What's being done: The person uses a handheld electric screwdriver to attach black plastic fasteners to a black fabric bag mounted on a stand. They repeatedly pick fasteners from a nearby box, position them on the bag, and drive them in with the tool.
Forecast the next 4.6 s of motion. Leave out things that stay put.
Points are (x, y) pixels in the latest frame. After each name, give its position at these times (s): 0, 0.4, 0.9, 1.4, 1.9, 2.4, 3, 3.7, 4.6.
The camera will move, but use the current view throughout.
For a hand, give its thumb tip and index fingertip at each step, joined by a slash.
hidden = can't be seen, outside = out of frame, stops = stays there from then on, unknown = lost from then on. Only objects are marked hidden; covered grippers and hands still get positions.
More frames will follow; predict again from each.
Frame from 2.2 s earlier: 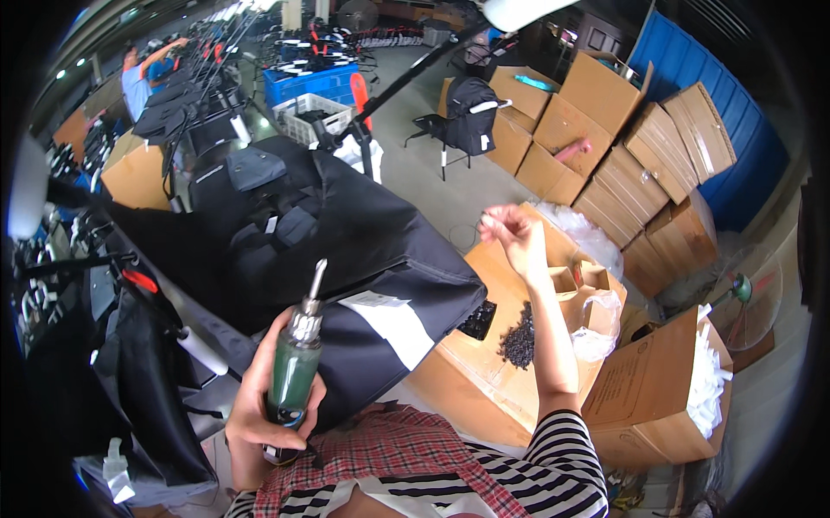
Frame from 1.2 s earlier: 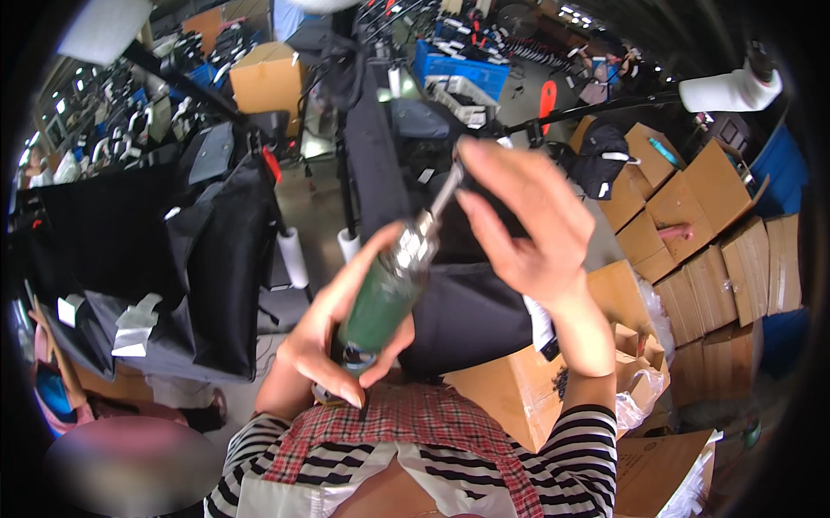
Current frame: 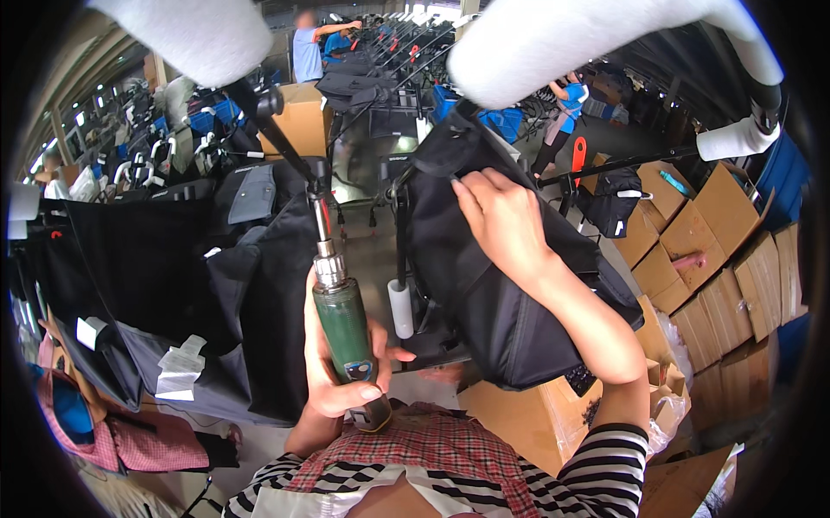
green electric screwdriver: (345, 330) (364, 323) (365, 265) (392, 216) (385, 225) (416, 293) (434, 295) (412, 382) (484, 295)
small black plastic fastener: (316, 189) (322, 189) (312, 116) (328, 100) (344, 85) (422, 166) (427, 160) hidden hidden
left hand: (373, 384)/(338, 281) (400, 363)/(343, 272) (403, 291)/(318, 210) (442, 229)/(334, 150) (444, 254)/(333, 163) (456, 340)/(391, 231) (466, 321)/(418, 233) (426, 414)/(417, 357) (507, 336)/(468, 239)
right hand: (462, 186)/(468, 179) (443, 149)/(443, 146) (411, 167)/(405, 140) (442, 170)/(451, 168) (431, 160)/(434, 142) (442, 165)/(434, 138) (443, 164)/(433, 136) (579, 200)/(576, 188) (487, 325)/(478, 325)

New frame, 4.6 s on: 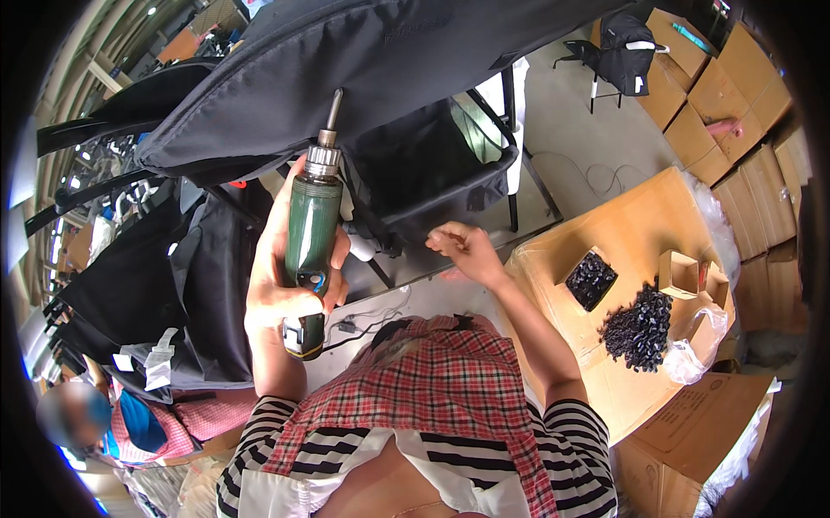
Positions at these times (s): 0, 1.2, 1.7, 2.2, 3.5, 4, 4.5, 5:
green electric screwdriver: (311, 240) (319, 246) (323, 238) (322, 232) (326, 238) stops
black stroller frame with fabric bag: (389, 110) (394, 117) (417, 95) (414, 92) (398, 93) (409, 92) stops
left hand: (326, 302)/(305, 163) (320, 309)/(318, 167) (320, 296)/(323, 157) (322, 281)/(320, 157) (331, 298)/(333, 160) stops
right hand: (435, 235)/(431, 234) (484, 229)/(488, 213) (664, 162)/(668, 155) (769, 213)/(771, 210) (485, 89)/(490, 76) (495, 85)/(502, 80) (499, 88)/(502, 71) (492, 73)/(503, 98)

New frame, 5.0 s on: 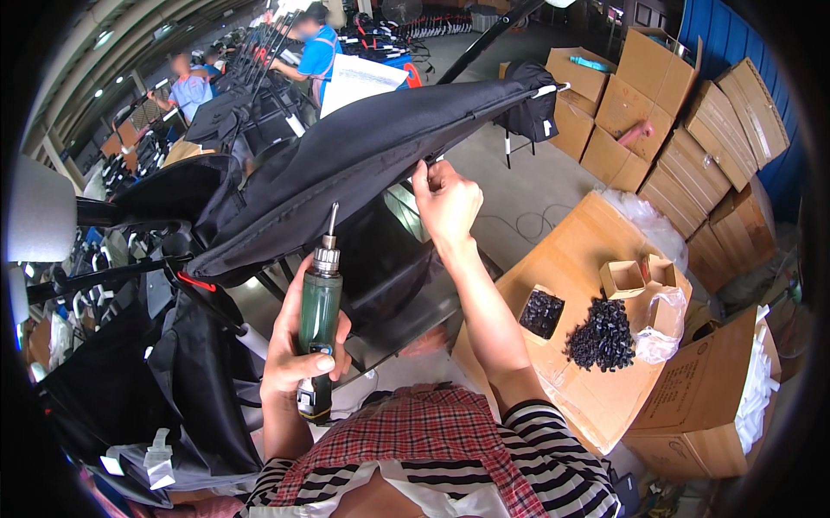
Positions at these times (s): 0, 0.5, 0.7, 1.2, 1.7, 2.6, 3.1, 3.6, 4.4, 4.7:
green electric screwdriver: (319, 320) (320, 318) (321, 320) (342, 412) (346, 438) (304, 448) (293, 401) (290, 359) (316, 409) (328, 431)
black stroller frame with fabric bag: (357, 190) (358, 188) (360, 192) (372, 266) (347, 252) (156, 386) (141, 394) stops
black stroller frame with fabric bag: hidden hidden hidden (249, 122) (249, 122) (249, 122) (249, 122) (254, 122) (272, 173) (296, 185)
left hand: (337, 364)/(311, 257) (337, 362)/(312, 254) (338, 364)/(313, 257) (364, 437)/(356, 384) (367, 440)/(344, 418) (318, 452)/(299, 437) (294, 395)/(297, 389) (286, 349)/(290, 351) (322, 404)/(325, 393) (333, 433)/(338, 422)
right hand: (420, 165)/(432, 184) (434, 161)/(463, 139) (436, 173)/(448, 163) (545, 172)/(552, 182) (432, 186)/(440, 191) (205, 315)/(207, 327) (297, 241)/(307, 246) (276, 103)/(286, 104) (303, 231)/(316, 217) (317, 283)/(326, 264)

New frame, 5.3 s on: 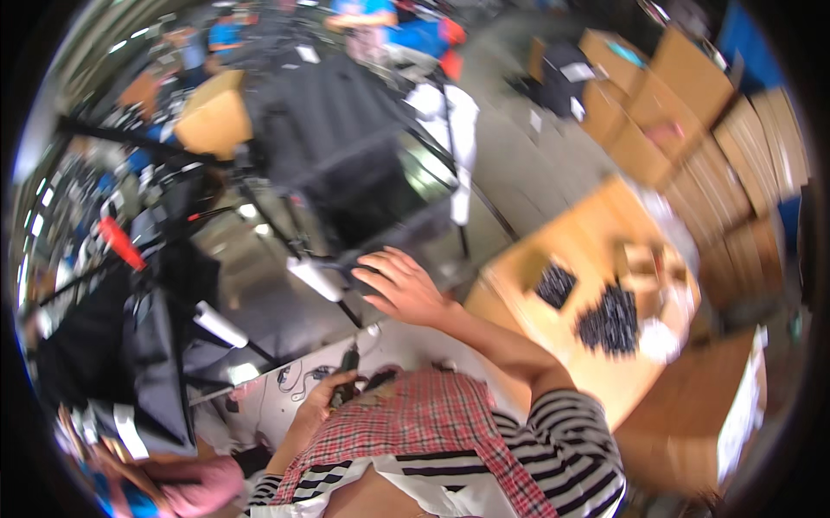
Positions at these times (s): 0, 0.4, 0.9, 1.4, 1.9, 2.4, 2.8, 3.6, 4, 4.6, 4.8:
green electric screwdriver: (346, 373) (376, 365) (384, 366) (382, 368) (389, 361) (380, 356) (335, 339) (270, 332) (262, 327) (235, 320) (236, 314)
small black plastic fastener: hidden hidden hidden hidden hidden hidden (361, 235) (275, 230) (272, 232) (229, 237) (232, 233)
left hand: (354, 373)/(359, 379) (374, 372)/(377, 373) (385, 370)/(387, 371) (385, 368)/(388, 372) (397, 362)/(404, 363) (392, 361)/(382, 335) (355, 372)/(331, 295) (292, 369)/(263, 289) (270, 369)/(267, 286) (228, 357)/(245, 281) (230, 347)/(243, 276)
right hand: (371, 298)/(364, 273) (572, 285)/(575, 279) (559, 292)/(563, 285) (544, 282)/(547, 279) (557, 273)/(560, 275) (522, 244)/(524, 247) (366, 222)/(366, 225) (269, 219)/(273, 227) (265, 223)/(272, 228) (272, 124)/(289, 128) (277, 122)/(277, 130)

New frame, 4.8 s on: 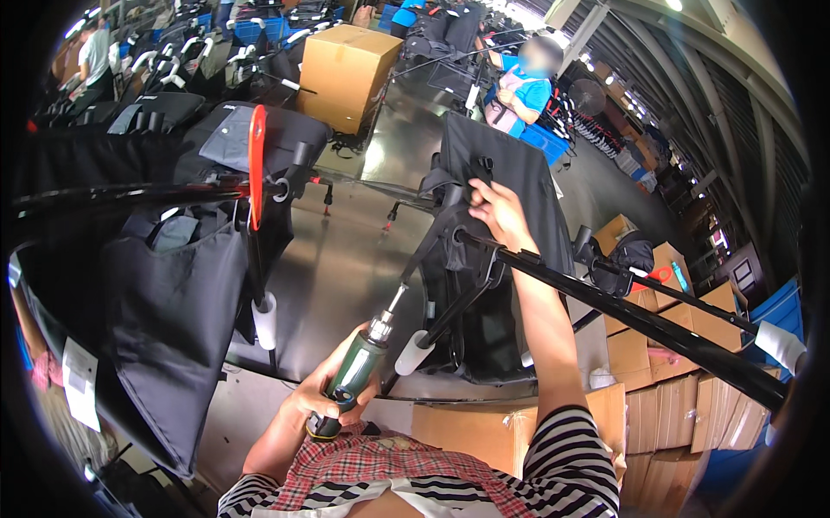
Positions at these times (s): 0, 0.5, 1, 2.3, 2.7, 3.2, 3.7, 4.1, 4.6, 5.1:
green electric screwdriver: (353, 373) (421, 323) (409, 328) (400, 467) (413, 458) (391, 419) (403, 416) (409, 431) (473, 469) (515, 474)
black stroller frame with fabric bag: (495, 233) (498, 244) (497, 221) (509, 340) (504, 327) (528, 351) (547, 365) (547, 360) stops
small black plastic fastener: (405, 284) (464, 231) (444, 232) (389, 361) (430, 341) (410, 273) (440, 274) (456, 285) (585, 330) (639, 336)
left hand: (339, 416)/(370, 326) (425, 351)/(433, 276) (418, 362)/(419, 283) (408, 495)/(392, 417) (415, 490)/(417, 418) (397, 454)/(384, 354) (407, 458)/(397, 352) (416, 485)/(393, 356) outside/(477, 383) outside/(531, 387)
right hand: (480, 183)/(472, 188) (430, 398)/(432, 397) (453, 175)/(452, 164) (484, 454)/(505, 376) (433, 331)/(476, 275) (646, 242)/(632, 247) (668, 303)/(663, 291) (659, 329)/(657, 284) (641, 308)/(661, 280) (638, 305)/(651, 271)

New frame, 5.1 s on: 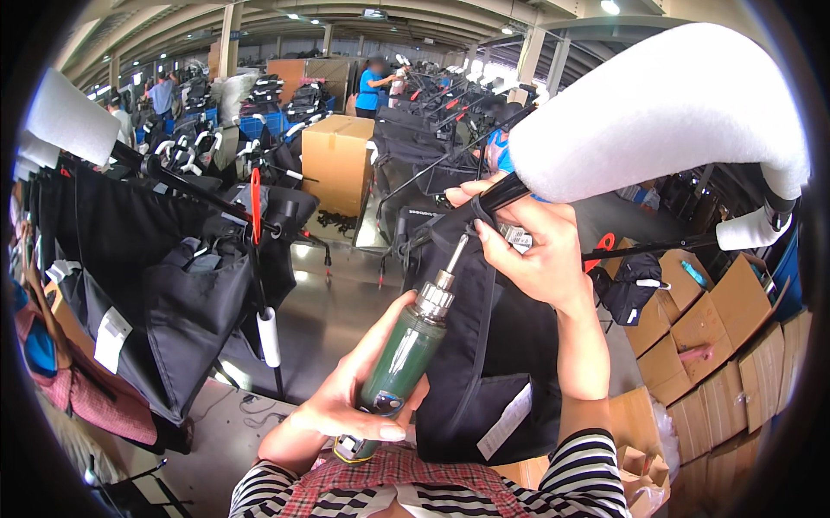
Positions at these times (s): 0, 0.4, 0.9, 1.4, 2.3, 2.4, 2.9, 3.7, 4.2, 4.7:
green electric screwdriver: (399, 366) (420, 367) (424, 368) (424, 416) (480, 422) (472, 425) (437, 436) (418, 430) (408, 424) (369, 389)
black stroller frame with fabric bag: (490, 330) (499, 336) (514, 345) (477, 339) stops
small black plastic fastener: hidden hidden hidden hidden hidden hidden (537, 351) (515, 349) (506, 346) (436, 268)
left hand: (404, 437)/(409, 298) (437, 432)/(423, 295) (420, 435)/(432, 301) (368, 460)/(417, 443) (476, 472)/(494, 382) (477, 469)/(493, 378) (432, 496)/(455, 385) (399, 496)/(436, 384) (386, 491)/(428, 381) (351, 459)/(382, 323)
right hand: (491, 229)/(474, 195) (495, 227)/(475, 191) (489, 234)/(487, 192) (613, 406)/(613, 405) (572, 461)/(576, 461) (585, 434)/(588, 433) (557, 349)/(551, 341) (524, 343)/(516, 343) (512, 342)/(509, 339) (487, 344)/(484, 338)

